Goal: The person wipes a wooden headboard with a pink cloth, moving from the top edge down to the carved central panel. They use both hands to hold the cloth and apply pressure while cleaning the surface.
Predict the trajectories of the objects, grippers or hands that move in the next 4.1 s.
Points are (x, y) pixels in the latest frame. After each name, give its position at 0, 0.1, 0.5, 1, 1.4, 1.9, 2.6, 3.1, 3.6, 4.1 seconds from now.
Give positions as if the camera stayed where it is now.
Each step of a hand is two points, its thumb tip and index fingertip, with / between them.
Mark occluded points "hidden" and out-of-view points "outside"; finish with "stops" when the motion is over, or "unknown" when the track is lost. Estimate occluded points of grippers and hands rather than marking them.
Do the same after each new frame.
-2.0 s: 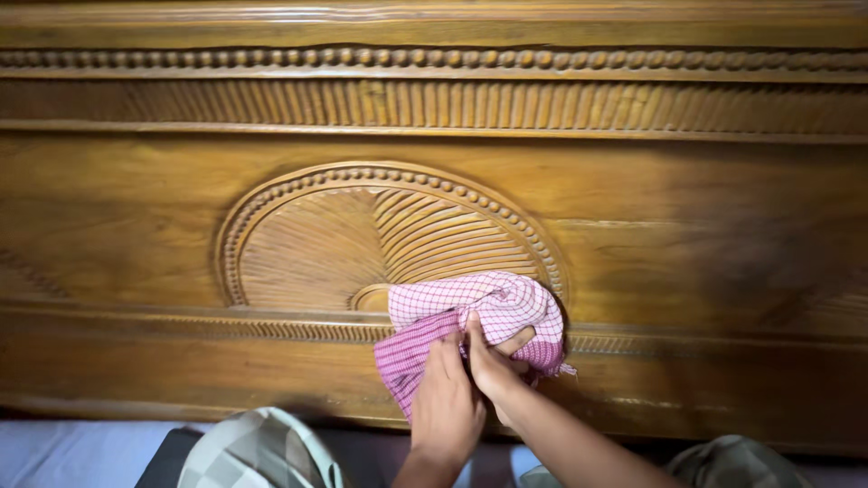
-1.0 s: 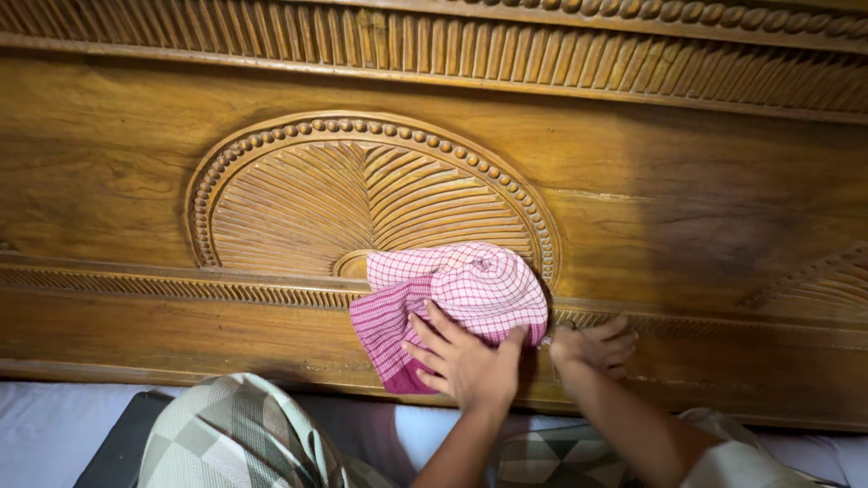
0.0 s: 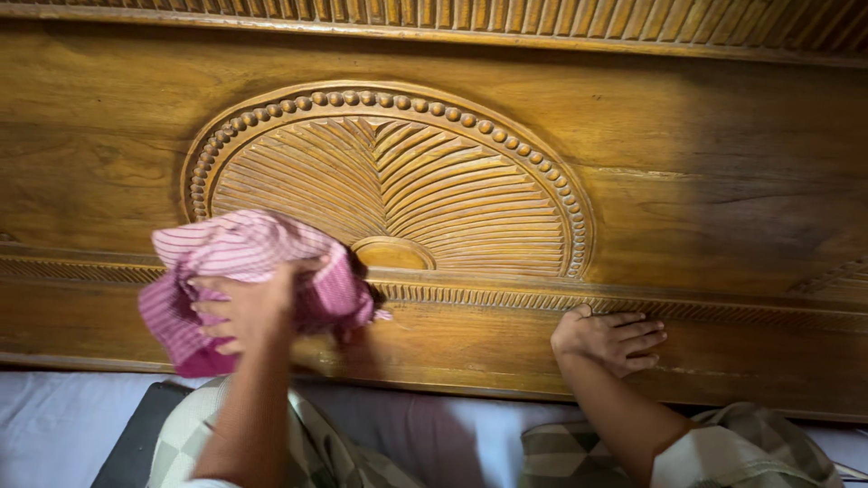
pink checkered cloth: (255, 271) (233, 272) (228, 275) (400, 283) (348, 261) (269, 150) (507, 189) (522, 270) (378, 282) (285, 272)
left hand: (299, 258)/(189, 283) (291, 263)/(169, 280) (293, 263)/(172, 284) (462, 289)/(353, 280) (349, 260)/(271, 263) (332, 182)/(200, 126) (551, 253)/(547, 186) (529, 330)/(566, 277) (395, 332)/(414, 270) (321, 335)/(286, 264)

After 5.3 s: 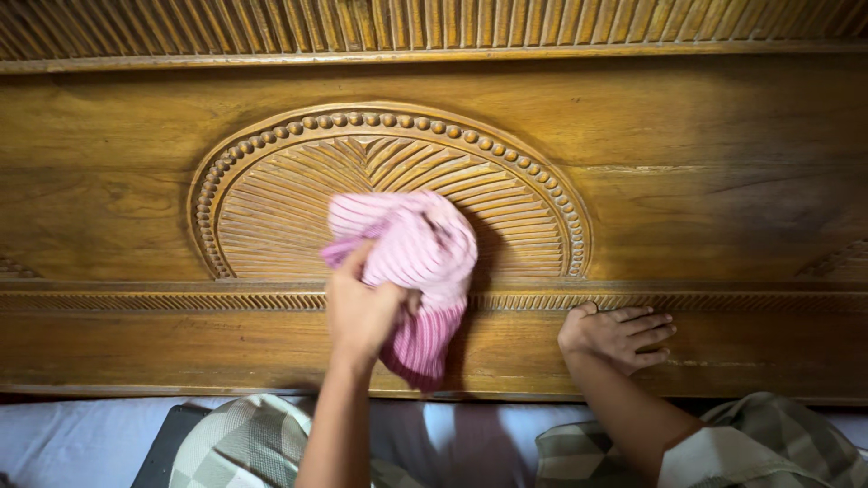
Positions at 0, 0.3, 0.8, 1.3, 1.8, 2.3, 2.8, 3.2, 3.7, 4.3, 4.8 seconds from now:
pink checkered cloth: (414, 271) (279, 199) (332, 190) (430, 261) (441, 288) (557, 193) (501, 265) (448, 306) (518, 315) (372, 324) (271, 326)
left hand: (405, 276)/(407, 254) (256, 213)/(248, 174) (344, 185)/(297, 161) (445, 285)/(428, 231) (448, 300)/(432, 255) (546, 220)/(538, 156) (509, 299)/(513, 246) (467, 321)/(458, 280) (544, 325)/(537, 299) (378, 317)/(379, 286) (271, 308)/(257, 291)

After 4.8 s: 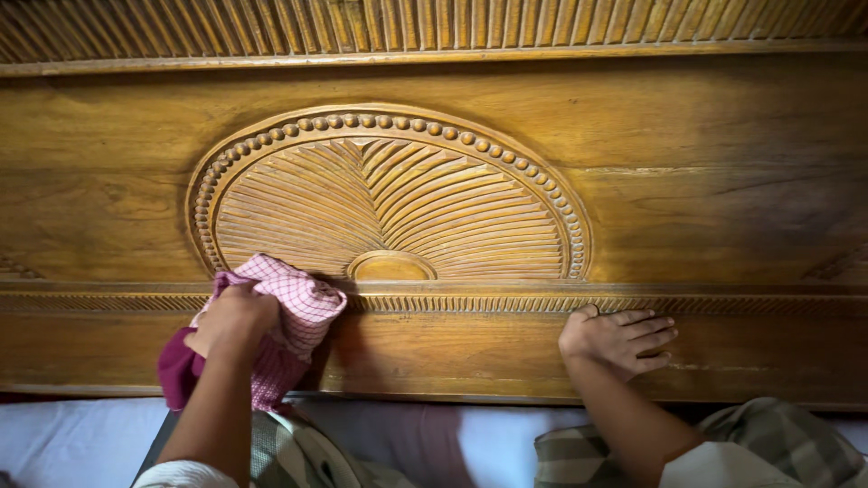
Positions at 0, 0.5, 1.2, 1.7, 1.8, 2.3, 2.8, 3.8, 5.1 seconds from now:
pink checkered cloth: (264, 325) (303, 326) (473, 323) (574, 237) (579, 238) (439, 277) (421, 250) (393, 300) (372, 311)
left hand: (265, 308)/(251, 290) (327, 310)/(311, 305) (495, 329)/(481, 295) (573, 250)/(554, 200) (579, 245)/(557, 193) (419, 250)/(415, 247) (409, 232)/(375, 196) (357, 277)/(352, 268) (369, 294)/(346, 267)

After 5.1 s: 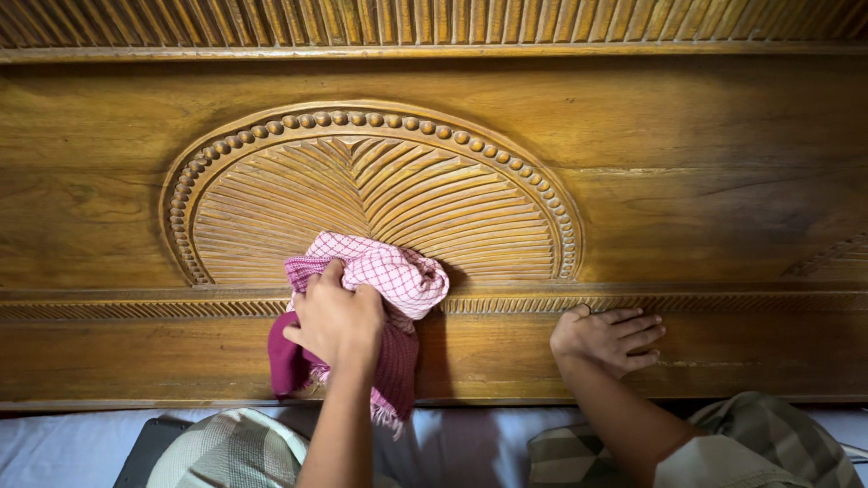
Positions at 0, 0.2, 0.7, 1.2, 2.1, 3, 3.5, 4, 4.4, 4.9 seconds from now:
pink checkered cloth: (364, 309) (329, 302) (230, 303) (357, 323) (310, 330) (211, 327) (196, 333) (183, 324) (53, 334) (3, 346)
left hand: (360, 291)/(336, 264) (319, 286)/(297, 258) (201, 288)/(171, 276) (378, 305)/(351, 279) (315, 315)/(305, 285) (217, 308)/(200, 286) (198, 310)/(184, 292) (182, 308)/(163, 283) (44, 309)/(24, 297) (5, 327)/outside
right hand: (589, 301)/(645, 308) (584, 306)/(645, 311) (583, 307)/(642, 310) (590, 304)/(645, 309) (594, 304)/(652, 306) (537, 313)/(594, 308) (342, 339)/(347, 326) (364, 338)/(349, 329) stops

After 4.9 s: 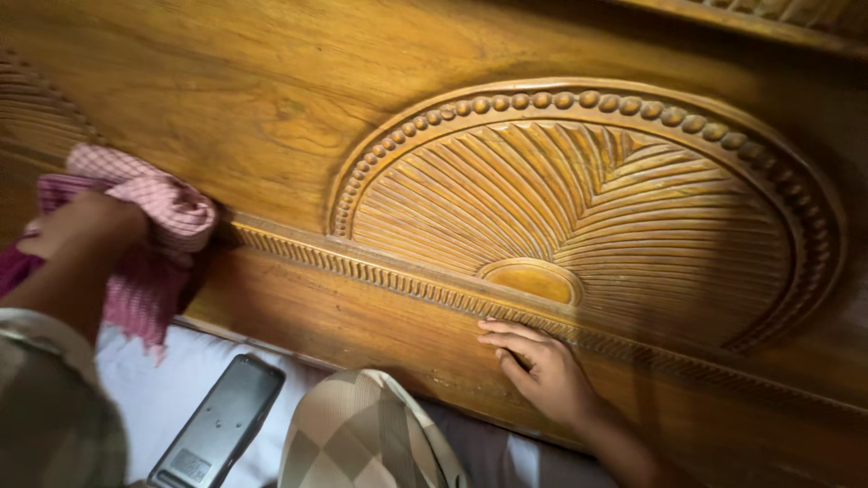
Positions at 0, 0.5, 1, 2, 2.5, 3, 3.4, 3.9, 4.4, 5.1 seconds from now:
pink checkered cloth: (122, 237) (183, 264) (192, 258) (241, 106) outside (269, 49) outside outside outside outside
left hand: (131, 219)/(92, 213) (200, 238)/(178, 226) (202, 229)/(172, 221) (172, 34)/outside outside outside outside outside outside outside
right hand: (501, 354)/(484, 338) (492, 350)/(475, 334) (503, 355)/(487, 340) (492, 384)/(482, 351) (496, 384)/(483, 351) (496, 388)/(484, 356) (497, 395)/(484, 362) (493, 388)/(480, 355) (493, 395)/(483, 363) (356, 363)/(349, 355)

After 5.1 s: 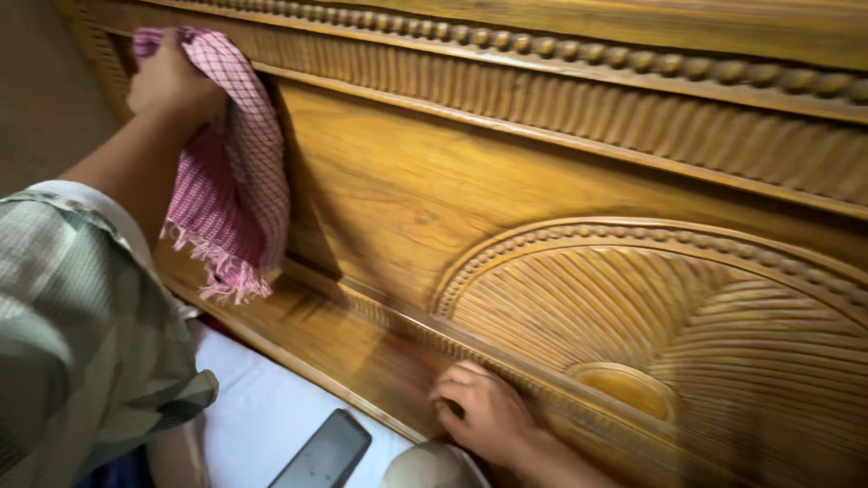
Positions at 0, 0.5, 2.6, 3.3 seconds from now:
pink checkered cloth: (224, 156) (213, 188) (217, 252) (210, 324)
left hand: (213, 98)/(167, 28) (201, 132)/(178, 87) (219, 214)/(194, 192) (268, 290)/(255, 258)
right hand: (441, 408)/(437, 401) (405, 410)/(393, 379) (403, 398)/(392, 381) (387, 441)/(377, 404)

